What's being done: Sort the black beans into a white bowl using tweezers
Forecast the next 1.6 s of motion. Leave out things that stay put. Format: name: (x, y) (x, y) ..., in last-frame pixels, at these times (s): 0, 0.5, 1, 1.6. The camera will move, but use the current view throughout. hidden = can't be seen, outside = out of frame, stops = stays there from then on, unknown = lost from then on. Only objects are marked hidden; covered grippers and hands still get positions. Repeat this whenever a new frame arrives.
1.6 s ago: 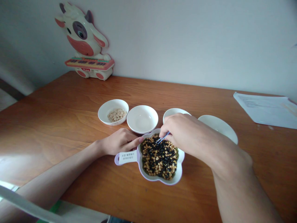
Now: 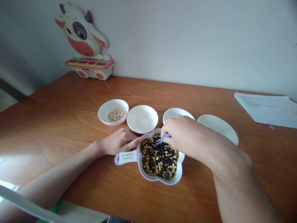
blue tweezers: (165, 137) (164, 137) (161, 137) (157, 136)

